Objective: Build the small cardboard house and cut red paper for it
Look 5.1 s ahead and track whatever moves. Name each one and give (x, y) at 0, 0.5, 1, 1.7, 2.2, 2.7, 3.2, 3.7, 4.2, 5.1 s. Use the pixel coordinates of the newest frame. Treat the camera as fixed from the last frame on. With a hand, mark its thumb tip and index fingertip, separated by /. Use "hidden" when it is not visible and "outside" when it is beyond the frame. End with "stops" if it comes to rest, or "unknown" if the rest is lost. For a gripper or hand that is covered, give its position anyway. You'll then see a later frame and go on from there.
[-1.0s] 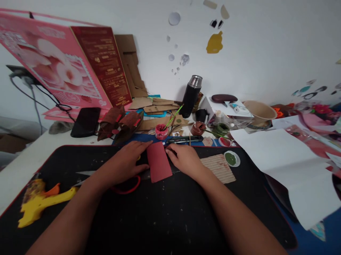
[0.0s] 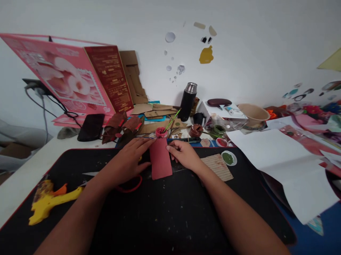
red paper rectangle: (160, 158) (163, 152) (158, 155) (161, 152) (165, 150) (166, 148) (168, 146) (173, 141) (171, 142) (169, 144)
cardboard boat with red-roofed cabin: (131, 129) (131, 129) (131, 129) (131, 129) (131, 128) (132, 127) (134, 135) (136, 148) (139, 147) (147, 147)
left hand: (150, 161)/(156, 140) (150, 150)/(152, 146) (152, 156)/(150, 160) (123, 134)/(127, 113) (124, 129)/(140, 117) (128, 129)/(139, 115) (122, 138)/(139, 126) (129, 148)/(150, 135) (138, 148)/(147, 133) (144, 150)/(146, 128)
right hand: (166, 147)/(167, 151) (170, 140)/(172, 144) (167, 143)/(169, 148) (171, 141)/(172, 146) (174, 138)/(174, 143) (176, 137)/(176, 142) (179, 135)/(177, 140) (183, 132)/(183, 138) (181, 133)/(182, 139) (178, 135)/(178, 140)

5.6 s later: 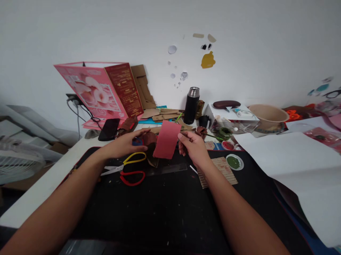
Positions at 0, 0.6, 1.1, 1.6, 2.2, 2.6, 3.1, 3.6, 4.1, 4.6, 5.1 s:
cardboard boat with red-roofed cabin: (150, 145) (157, 150) (159, 151) (161, 154) stops
left hand: (148, 147)/(151, 130) (156, 147)/(163, 132) (160, 148)/(165, 134) (160, 150)/(167, 138) stops

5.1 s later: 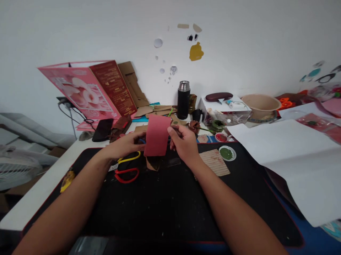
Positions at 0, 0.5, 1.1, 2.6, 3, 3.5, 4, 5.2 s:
red paper rectangle: (157, 135) (163, 128) (170, 124) (154, 167) stops
cardboard boat with red-roofed cabin: (152, 151) (152, 151) (152, 146) (127, 133) (136, 134) (146, 135) (148, 137) (139, 132)
left hand: (152, 147)/(159, 134) (151, 147)/(159, 134) (148, 143)/(153, 128) (122, 134)/(119, 119) (132, 137)/(124, 118) (142, 140)/(134, 120) (144, 142)/(139, 125) (136, 129)/(132, 116)
right hand: (169, 127)/(167, 130) (176, 122)/(177, 127) (182, 119)/(185, 128) (157, 146)/(158, 149) (152, 140)/(151, 139) (153, 140)/(153, 139) (155, 143)/(154, 141) (158, 138)/(156, 139)

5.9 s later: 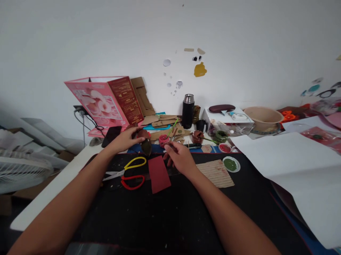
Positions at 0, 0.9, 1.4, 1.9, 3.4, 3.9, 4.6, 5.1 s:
cardboard boat with red-roofed cabin: (145, 141) (145, 142) (144, 138) (157, 141) (156, 140) (157, 140) (156, 140) (154, 141)
left hand: (146, 137)/(144, 128) (146, 139)/(143, 126) (145, 137)/(142, 124) (156, 140)/(151, 122) (157, 136)/(152, 125) (156, 136)/(157, 136) (155, 135)/(158, 136) (153, 134)/(157, 132)

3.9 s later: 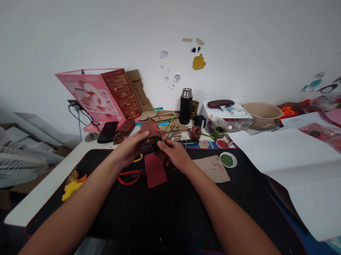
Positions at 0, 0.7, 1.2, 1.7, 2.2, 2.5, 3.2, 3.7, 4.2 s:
left hand: (151, 131)/(153, 132) (149, 130)/(153, 131) (148, 130)/(153, 127) (148, 130)/(153, 128) (149, 130)/(152, 128) (148, 131)/(153, 128) (148, 130)/(152, 130) (142, 126)/(149, 129) (144, 141)/(139, 116)

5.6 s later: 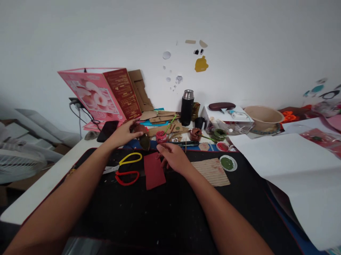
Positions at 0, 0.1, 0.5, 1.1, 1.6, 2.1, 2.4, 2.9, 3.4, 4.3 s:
cardboard boat with red-roofed cabin: (143, 136) (143, 136) (143, 137) (144, 137) (143, 137) (143, 138) (142, 136) (144, 134) (165, 141) (172, 128)
left hand: (145, 132)/(142, 120) (144, 132)/(142, 120) (142, 146)/(146, 124) (140, 142)/(147, 131) (135, 140)/(130, 141) (144, 144)/(139, 152) (141, 145)/(134, 152) (142, 148)/(137, 156) (151, 153)/(151, 158) (138, 128)/(153, 131)
right hand: (156, 145)/(156, 149) (155, 146)/(156, 149) (156, 149)/(155, 150) (154, 153)/(154, 152) (154, 153)/(154, 152) (154, 153)/(155, 153) (154, 153)/(154, 152) (164, 136)/(161, 141) (180, 126)/(176, 135) (191, 123)/(184, 133)

